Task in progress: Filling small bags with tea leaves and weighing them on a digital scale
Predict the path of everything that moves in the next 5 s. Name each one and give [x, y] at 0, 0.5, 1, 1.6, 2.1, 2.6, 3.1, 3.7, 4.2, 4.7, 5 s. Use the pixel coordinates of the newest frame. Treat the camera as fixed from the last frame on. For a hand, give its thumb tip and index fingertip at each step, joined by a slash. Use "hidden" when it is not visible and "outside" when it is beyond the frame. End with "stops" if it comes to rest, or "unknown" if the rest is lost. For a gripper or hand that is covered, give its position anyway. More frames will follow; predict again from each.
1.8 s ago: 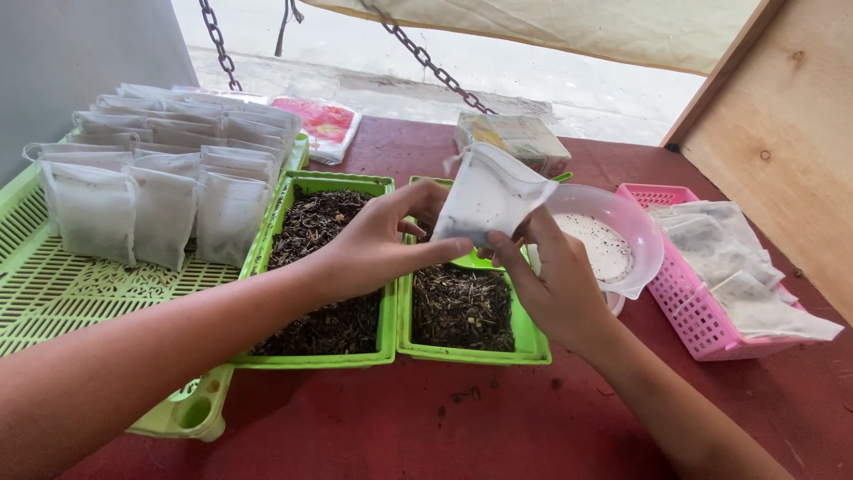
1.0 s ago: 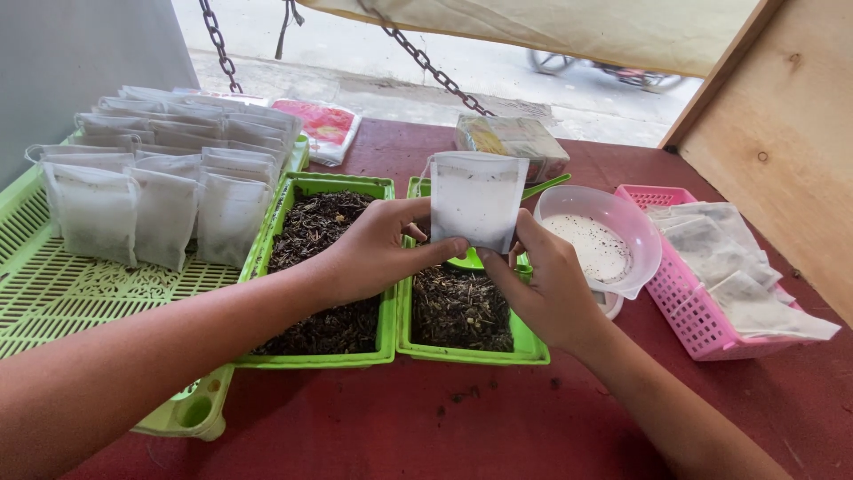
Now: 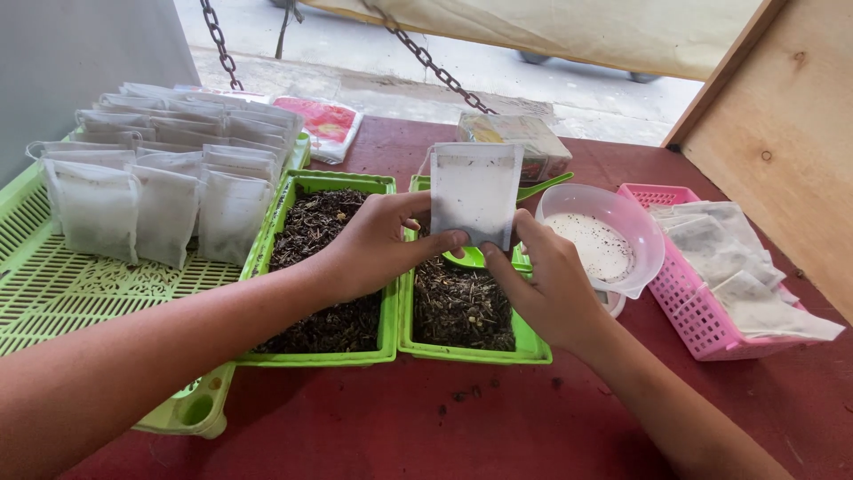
white filled tea bag: [475, 195] [475, 198] [474, 202] [494, 192] [496, 192] [479, 210] [479, 211] [468, 220] [464, 223] stops
left hand: [464, 237]/[469, 227] [456, 248]/[460, 224] [465, 254]/[460, 237] [465, 238]/[457, 246] [465, 235]/[456, 245] [463, 244]/[470, 228] [467, 247]/[469, 231] [464, 253]/[468, 241] [469, 246]/[477, 236] stops
right hand: [487, 249]/[500, 247] [491, 241]/[488, 253] [493, 237]/[501, 250] [499, 234]/[498, 244] [498, 235]/[497, 239] [481, 253]/[487, 241] stops

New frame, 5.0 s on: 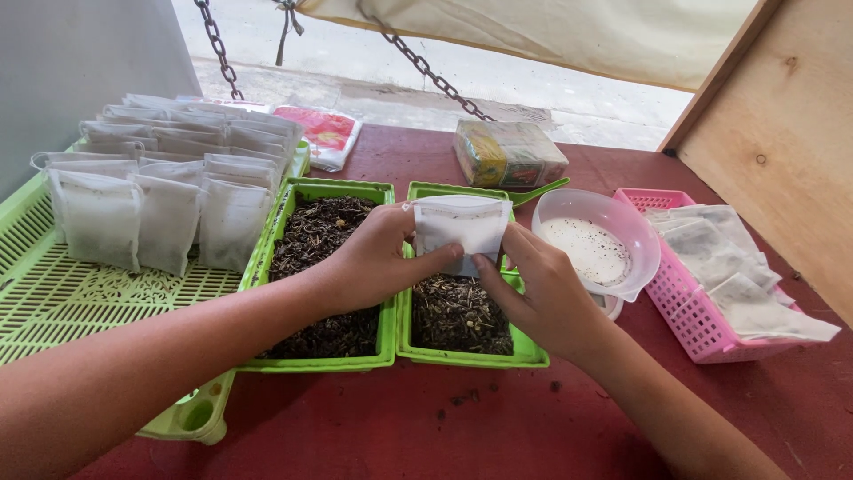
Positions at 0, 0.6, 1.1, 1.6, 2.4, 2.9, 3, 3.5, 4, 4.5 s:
white filled tea bag: [460, 233] [466, 216] [466, 216] [473, 210] [483, 201] [476, 206] stops
left hand: [461, 248]/[470, 241] [455, 244]/[463, 230] [454, 249]/[456, 240] [453, 247]/[459, 239] [453, 242]/[460, 235] [454, 250]/[454, 238] [455, 250]/[456, 238] [458, 256]/[454, 248] [458, 258]/[449, 250] [459, 255]/[454, 246]

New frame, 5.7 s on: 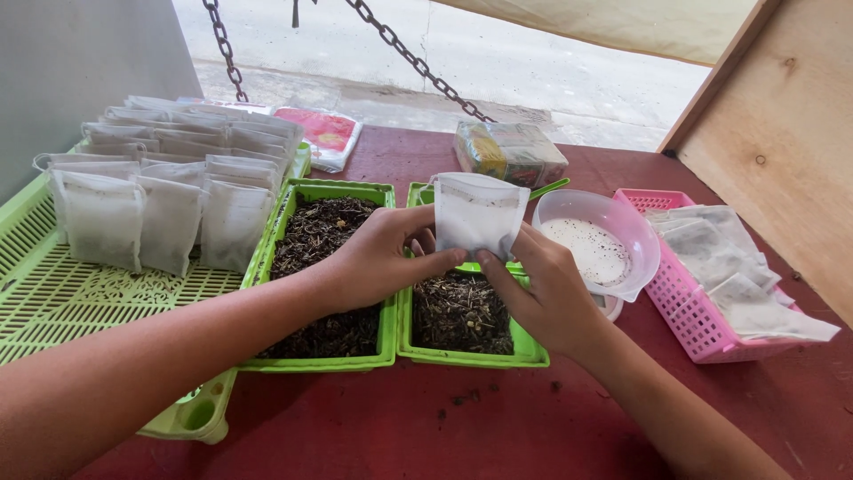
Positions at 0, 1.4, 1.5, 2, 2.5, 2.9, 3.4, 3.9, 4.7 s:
white filled tea bag: [477, 216] [469, 232] [473, 226] [474, 233] [489, 211] [477, 223] [528, 213] [608, 214] [595, 231]
left hand: [462, 254]/[455, 250] [467, 256]/[467, 242] [463, 260]/[463, 238] [464, 267]/[457, 249] [466, 258]/[458, 251] [470, 247]/[468, 243] [525, 223]/[531, 201] [591, 216]/[578, 199] [567, 182]/[562, 176]
right hand: [484, 252]/[479, 251] [475, 255]/[466, 251] [476, 248]/[468, 247] [471, 252]/[478, 248] [483, 241]/[483, 250] [476, 247]/[468, 237] [553, 212]/[567, 218] [627, 231]/[638, 183] [652, 214]/[667, 170]

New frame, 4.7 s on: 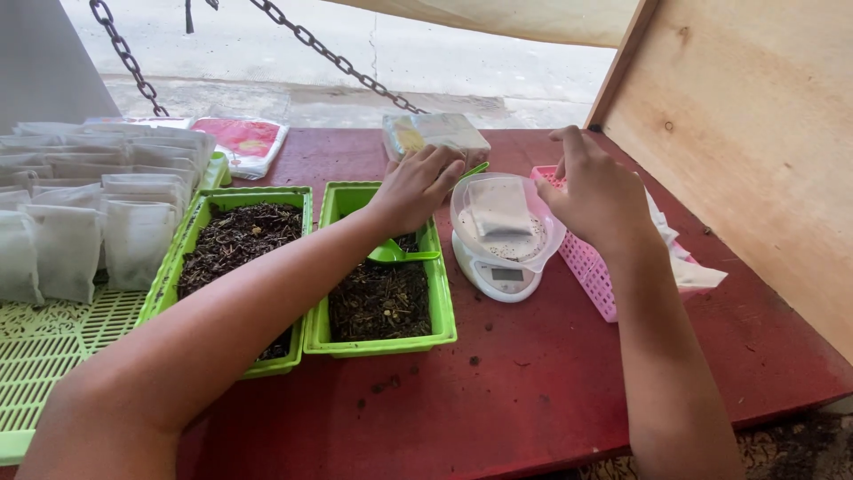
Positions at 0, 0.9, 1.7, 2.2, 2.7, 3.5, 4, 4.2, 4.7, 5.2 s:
left hand: [465, 164]/[466, 159] [468, 175]/[461, 183] [466, 183]/[454, 181] stops
right hand: [542, 187]/[552, 144] [535, 184]/[544, 177] [526, 184]/[545, 188] [522, 176]/[543, 190] [523, 177]/[544, 186] stops

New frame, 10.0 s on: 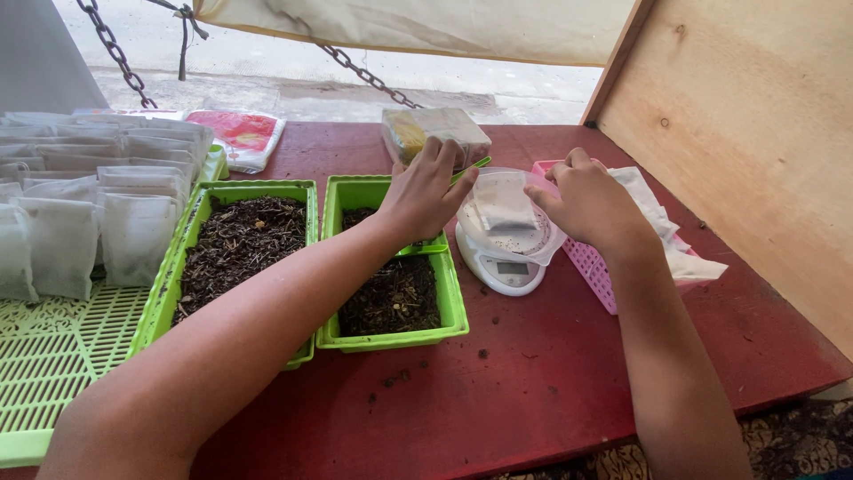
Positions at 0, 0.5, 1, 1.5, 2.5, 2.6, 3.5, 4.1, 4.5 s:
white filled tea bag: [505, 203] [505, 203] [504, 200] [498, 146] [363, 219] [313, 238] outside [79, 253] [73, 264]
left hand: [477, 170]/[460, 165] [493, 176]/[472, 206] [494, 182]/[475, 213] [494, 172]/[468, 168] [345, 213]/[342, 203] [286, 230]/[284, 223] outside [2, 261]/[5, 251] outside
right hand: [532, 190]/[550, 178] [512, 202]/[536, 209] [519, 200]/[526, 200] [527, 142]/[529, 140] [384, 212]/[375, 205] [345, 238]/[333, 236] [34, 267]/[40, 258] [113, 225]/[127, 231] [106, 235]/[125, 246]

